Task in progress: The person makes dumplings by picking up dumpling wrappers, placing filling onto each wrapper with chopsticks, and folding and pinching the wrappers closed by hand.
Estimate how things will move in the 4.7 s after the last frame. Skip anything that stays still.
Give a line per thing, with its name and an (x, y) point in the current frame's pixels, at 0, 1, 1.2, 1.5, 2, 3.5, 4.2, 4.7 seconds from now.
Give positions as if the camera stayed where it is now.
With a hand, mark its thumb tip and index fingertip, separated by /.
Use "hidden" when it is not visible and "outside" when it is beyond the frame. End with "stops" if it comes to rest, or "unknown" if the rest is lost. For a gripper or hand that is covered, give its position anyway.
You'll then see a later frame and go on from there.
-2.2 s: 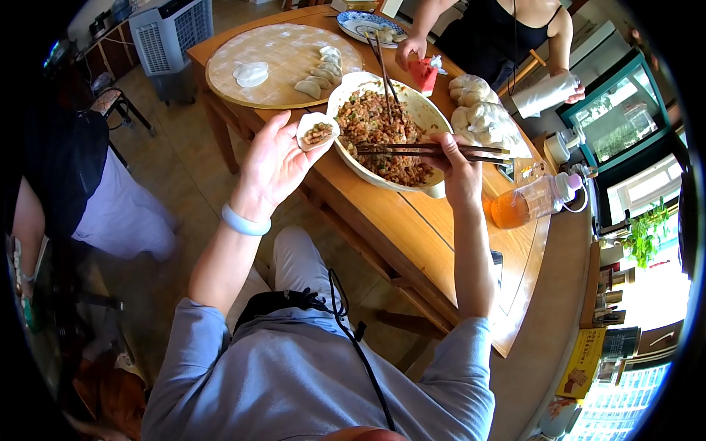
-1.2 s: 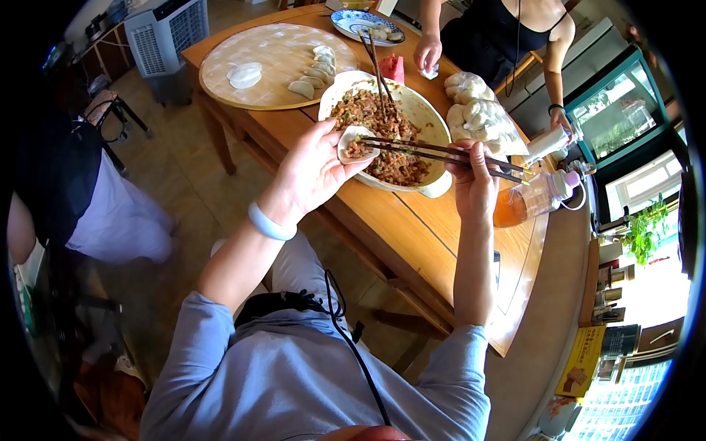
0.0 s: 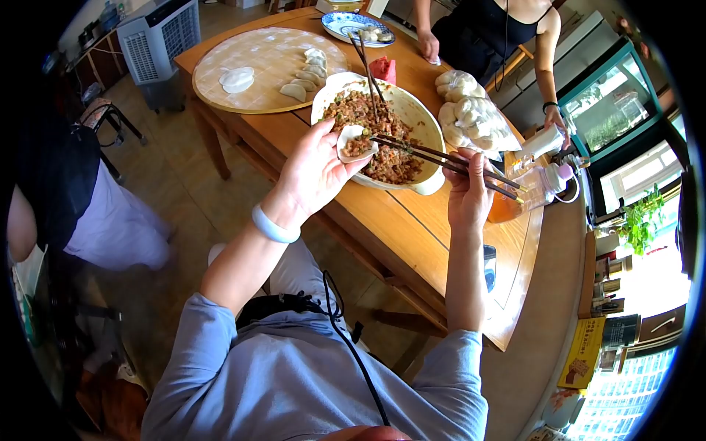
dark wooden chopsticks: (447, 161) (441, 161) (453, 158) (455, 172) (448, 184) (448, 165) (456, 159) (477, 174)
left hand: (332, 122)/(364, 126) (332, 118)/(366, 124) (330, 119)/(363, 125) (329, 120)/(361, 124) (333, 120)/(366, 127) (343, 121)/(373, 129) (340, 123)/(376, 134) (332, 107)/(367, 114)
right hand: (479, 155)/(463, 153) (477, 157)/(459, 154) (489, 158)/(471, 151) (472, 160)/(459, 162) (462, 183)/(458, 174) (479, 152)/(466, 154) (494, 150)/(478, 148) (469, 157)/(462, 162)

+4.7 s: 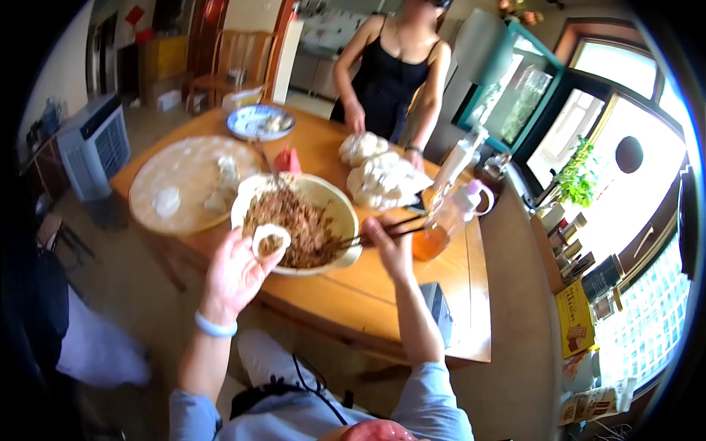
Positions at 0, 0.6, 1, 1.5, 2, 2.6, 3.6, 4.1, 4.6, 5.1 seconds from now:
dark wooden chopsticks: (381, 234) (365, 247) stops
dumpling wrapper with meat filling: (270, 241) (279, 249) (267, 275) (267, 294) (261, 295) (259, 289) (239, 300) (244, 305) (246, 310) (246, 316)
left hand: (240, 224)/(270, 220) (248, 233)/(281, 229) (233, 258)/(272, 256) (235, 278)/(270, 276) (233, 280)/(262, 278) (242, 289)/(257, 281) (225, 294)/(240, 285) (232, 302)/(247, 290) (233, 307)/(241, 289) (226, 303)/(241, 293)
right hand: (370, 221)/(367, 227) (408, 200)/(416, 165) (313, 289)/(297, 280) (289, 306)/(278, 300) (283, 313)/(272, 303) (301, 223)/(310, 191) (257, 312)/(249, 305) (256, 297)/(251, 294) (259, 301)/(248, 294) (261, 305)/(246, 300)

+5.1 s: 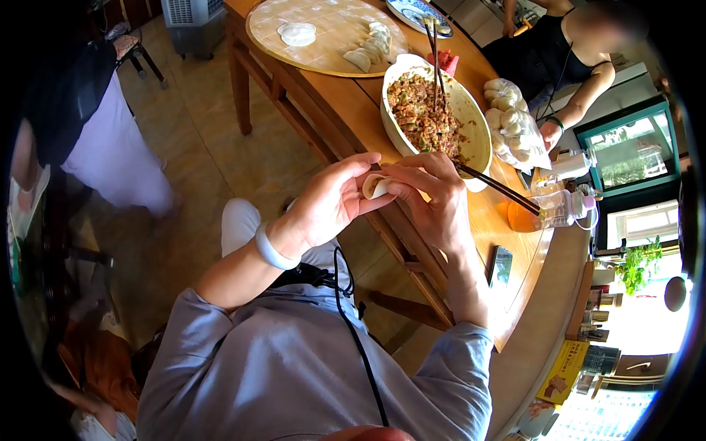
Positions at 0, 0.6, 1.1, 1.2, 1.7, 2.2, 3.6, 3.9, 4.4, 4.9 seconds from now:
dumpling wrapper with meat filling: (377, 186) (391, 188) (390, 189) (391, 188) (389, 188) (394, 185) (417, 197) (418, 198) (412, 200) (403, 193)
left hand: (362, 161)/(384, 158) (373, 147)/(404, 156) (367, 148)/(400, 159) (371, 150)/(398, 160) (416, 198)/(388, 132) (411, 173)/(399, 123) (407, 196)/(421, 185) (406, 194)/(420, 184) (408, 198)/(419, 189) (397, 185)/(415, 183)
right hand: (402, 183)/(393, 169) (403, 188)/(401, 172) (410, 190)/(413, 177) (408, 189)/(410, 174) (406, 184)/(398, 173) (403, 181)/(393, 169) (398, 200)/(437, 144) (404, 202)/(436, 150) (410, 196)/(425, 157) (403, 194)/(419, 151)

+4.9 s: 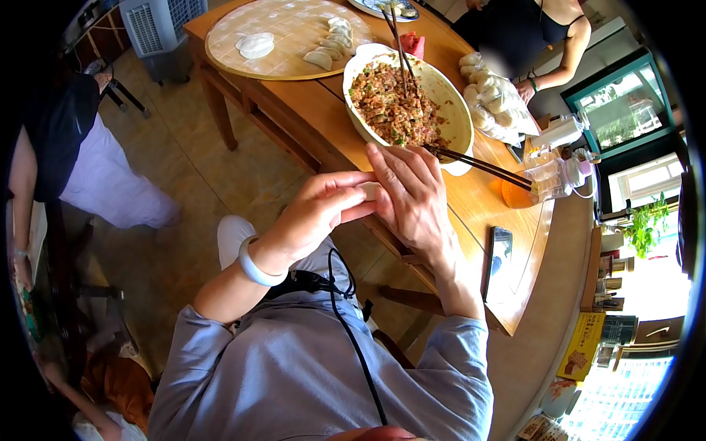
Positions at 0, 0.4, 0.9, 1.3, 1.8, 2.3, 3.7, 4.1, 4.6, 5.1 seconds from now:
dumpling wrapper with meat filling: (370, 192) (353, 181) (320, 179) (303, 182) (296, 178) (269, 150) (296, 57) hidden hidden hidden
left hand: (360, 185)/(383, 178) (329, 165)/(365, 165) (307, 162)/(332, 159) (281, 170)/(318, 158) (273, 163)/(311, 156) (234, 156)/(255, 136) (191, 176)/(209, 161) (181, 192)/(195, 177) stops
right hand: (370, 192)/(379, 145) (376, 189)/(381, 173) (344, 173)/(345, 166) (333, 173)/(329, 166) (322, 175)/(317, 162) (281, 149)/(275, 136) (296, 62)/(294, 53) (278, 38)/(290, 37) (290, 32)/(294, 32) (280, 21)/(287, 18)

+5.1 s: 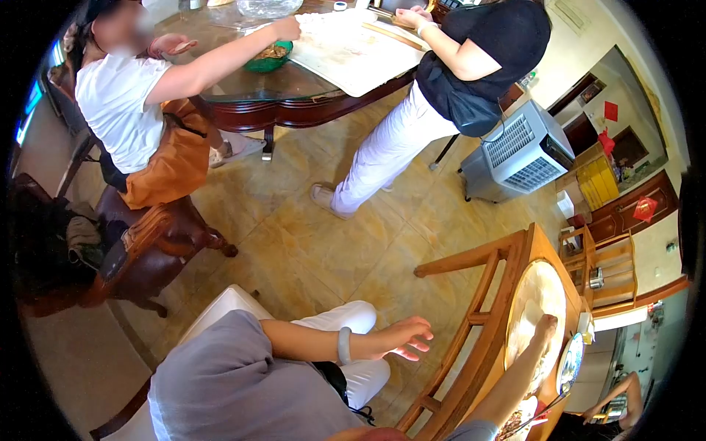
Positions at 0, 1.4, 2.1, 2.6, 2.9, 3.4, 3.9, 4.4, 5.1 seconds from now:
left hand: (428, 328)/(429, 327) (423, 329)/(428, 332) (420, 329)/(426, 335) (417, 333)/(422, 340) (417, 347)/(421, 347) (414, 342)/(418, 344) (412, 350)/(414, 352) (414, 378)/(416, 376) (511, 351)/(512, 348)
right hand: (545, 316)/(547, 317) (531, 311)/(537, 318) (529, 317)/(530, 316) (524, 359)/(530, 357) (521, 362)/(518, 370) (521, 358)/(522, 358) (483, 364)/(488, 360) (421, 388)/(424, 383) (397, 415)/(401, 410)

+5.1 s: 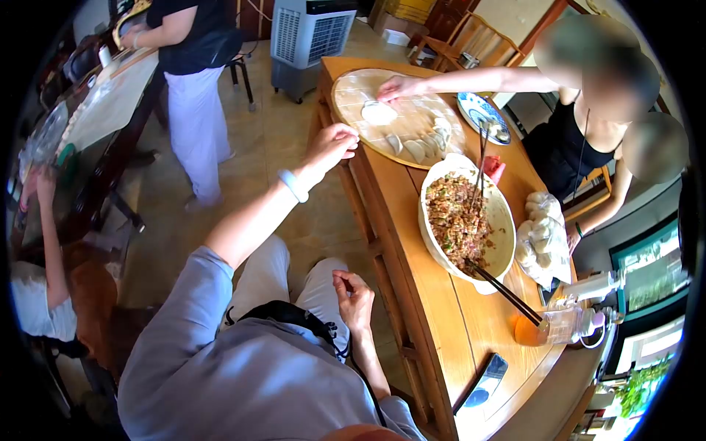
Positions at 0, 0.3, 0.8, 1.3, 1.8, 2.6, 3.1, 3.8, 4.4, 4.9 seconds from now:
round white dumpling wrapper: hidden hidden hidden (377, 112) (377, 112) (377, 112) (377, 112) (379, 114) (380, 117) (389, 128)
left hand: (355, 137)/(357, 135) (379, 145)/(382, 141) (391, 140)/(395, 139) (385, 137)/(394, 126) (236, 260)/(233, 250) (251, 209)/(249, 202) (371, 105)/(364, 103) (373, 110)/(364, 98) (376, 106)/(378, 106) (383, 116)/(383, 108)
right hand: (337, 278)/(337, 272) (343, 282)/(342, 276) (352, 291)/(351, 286) (360, 292)/(359, 288) (348, 289)/(346, 286) (358, 293)/(354, 290) (374, 306)/(371, 303) (377, 306)/(376, 303) (375, 303)/(375, 299) (358, 262)/(361, 251)

